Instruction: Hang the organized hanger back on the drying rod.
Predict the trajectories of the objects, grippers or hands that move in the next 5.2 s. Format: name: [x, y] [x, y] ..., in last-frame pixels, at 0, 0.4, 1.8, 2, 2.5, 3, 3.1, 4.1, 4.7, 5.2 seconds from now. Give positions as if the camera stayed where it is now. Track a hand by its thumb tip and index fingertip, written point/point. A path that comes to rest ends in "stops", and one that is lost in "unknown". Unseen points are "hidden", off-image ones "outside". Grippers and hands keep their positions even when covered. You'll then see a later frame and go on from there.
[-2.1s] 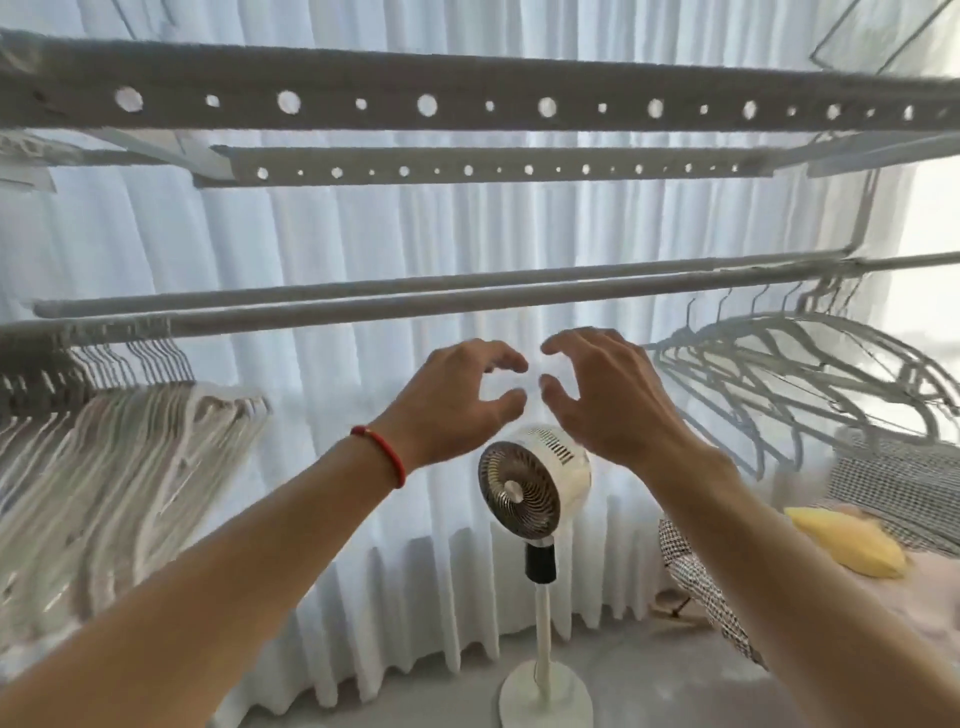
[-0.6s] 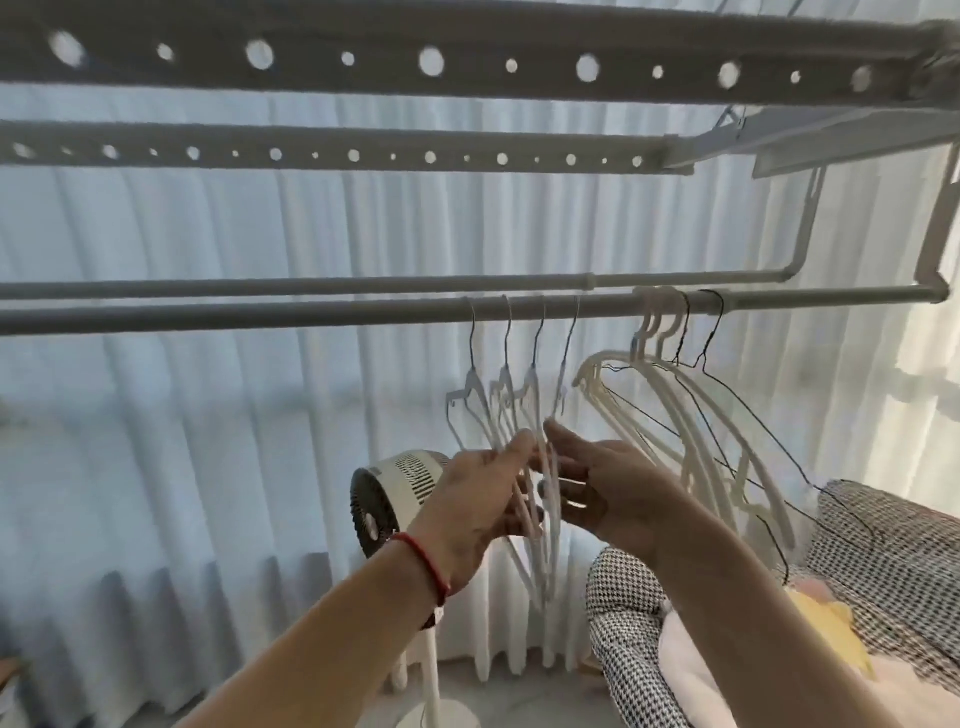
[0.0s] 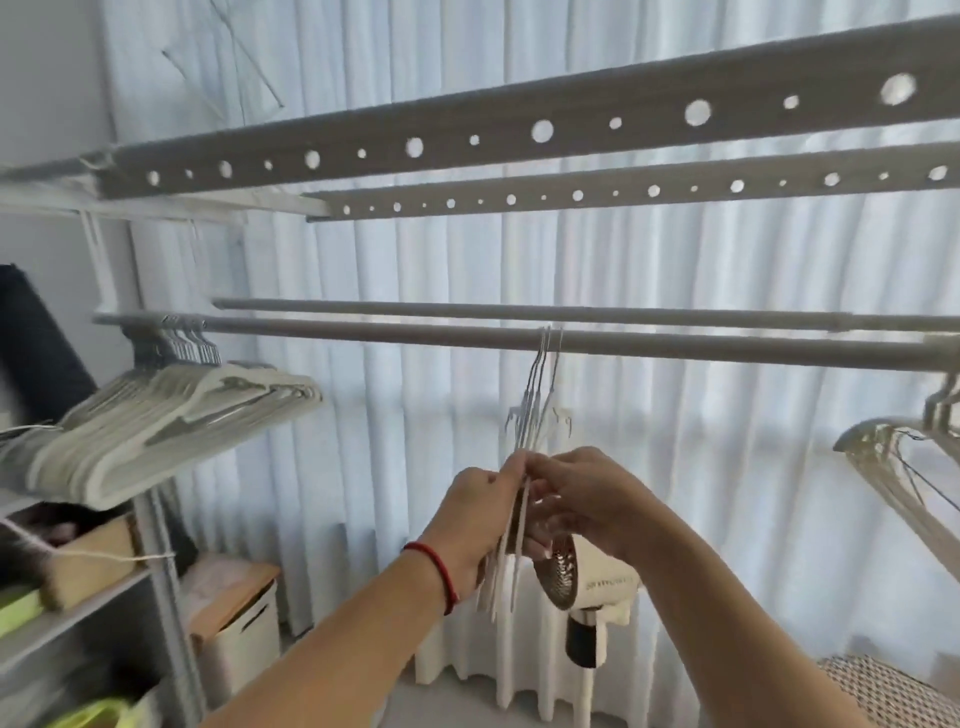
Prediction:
bunch of thin white hangers with metal hooks: [519, 480] [320, 444] [192, 424] [183, 426] [169, 424] [182, 426] [182, 428] [186, 432] [192, 431] [198, 427]
large bunch of white and grey hangers: [158, 428] [158, 428] [158, 428] [137, 443] [147, 447] [148, 445] [146, 446] [139, 442] [141, 442] [147, 444]
left hand: [530, 450]/[549, 500] [337, 437]/[351, 459] [160, 346]/[175, 336] [196, 333]/[206, 307] [218, 345]/[240, 307] [221, 345]/[242, 321] [221, 346]/[246, 303] [190, 346]/[215, 309] [189, 342]/[208, 314] [190, 341]/[207, 315]
right hand: [516, 457]/[513, 490] [329, 432]/[332, 462] [193, 409]/[184, 425] [177, 409]/[182, 425] [195, 345]/[215, 357] [219, 332]/[228, 318] [215, 332]/[231, 319] [195, 338]/[220, 307] [193, 339]/[217, 312] [181, 332]/[208, 312]

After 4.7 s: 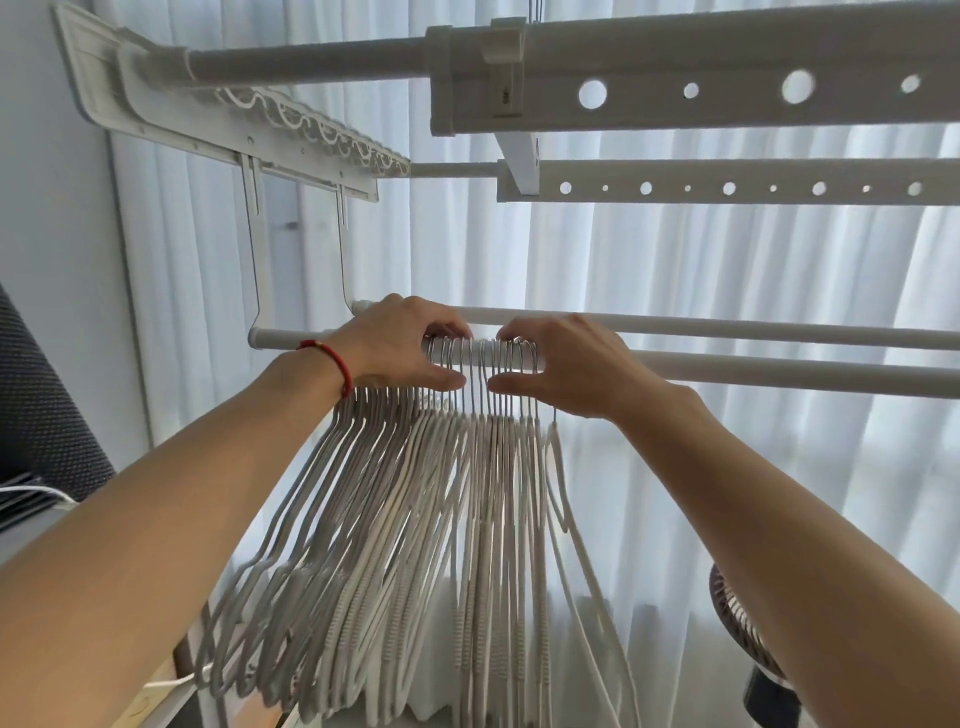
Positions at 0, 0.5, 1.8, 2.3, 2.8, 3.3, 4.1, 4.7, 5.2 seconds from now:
large bunch of white and grey hangers: [367, 548] [383, 552] [368, 553] [406, 536] stops
left hand: [466, 382]/[468, 335] [471, 381]/[475, 336] [483, 378]/[486, 328] [494, 339]/[499, 307] outside outside outside outside outside
right hand: [488, 379]/[498, 333] [469, 368]/[488, 333] [514, 382]/[516, 348] [528, 374]/[533, 324] outside outside outside outside outside

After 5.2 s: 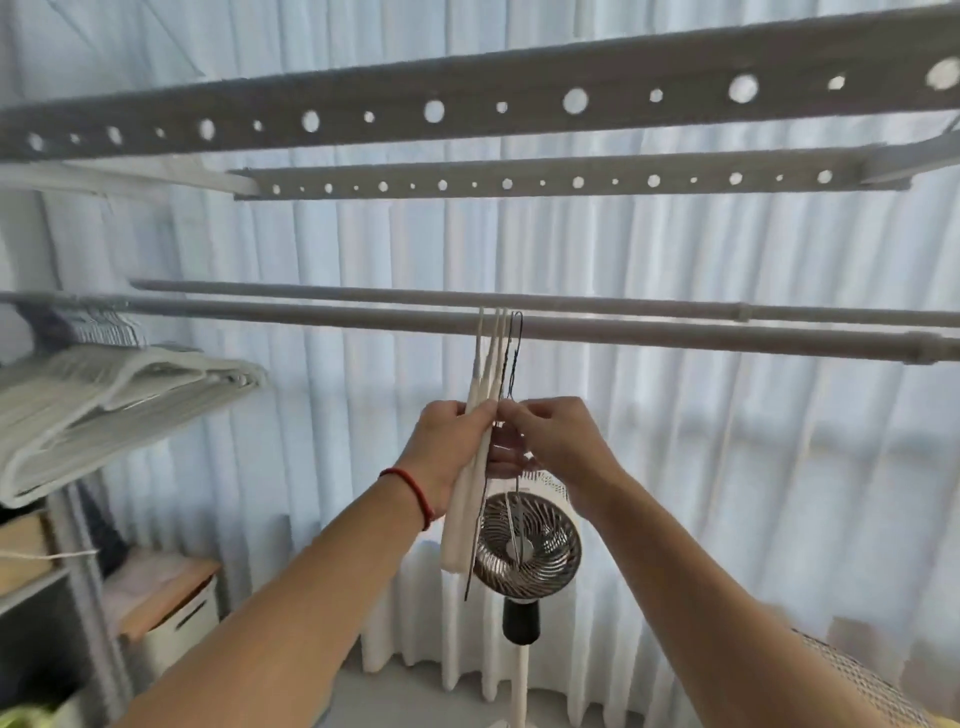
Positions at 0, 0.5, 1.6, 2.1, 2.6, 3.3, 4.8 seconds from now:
bunch of cream plastic and dark wire hangers: [480, 458] [285, 436] [135, 404] [151, 428] [143, 428] [148, 428] [109, 413]
large bunch of white and grey hangers: [105, 405] [105, 405] [105, 405] [71, 434] [60, 437] [54, 432] outside
left hand: [497, 404]/[513, 425] [272, 382]/[279, 387] [101, 317]/[111, 284] [134, 332]/[160, 295] [129, 331]/[153, 294] [142, 321]/[168, 290] [34, 312]/[49, 299]
right hand: [501, 400]/[494, 428] [286, 381]/[272, 408] [107, 315]/[126, 302] [136, 321]/[150, 296] [126, 321]/[149, 290] [145, 325]/[171, 289] [114, 314]/[123, 289]

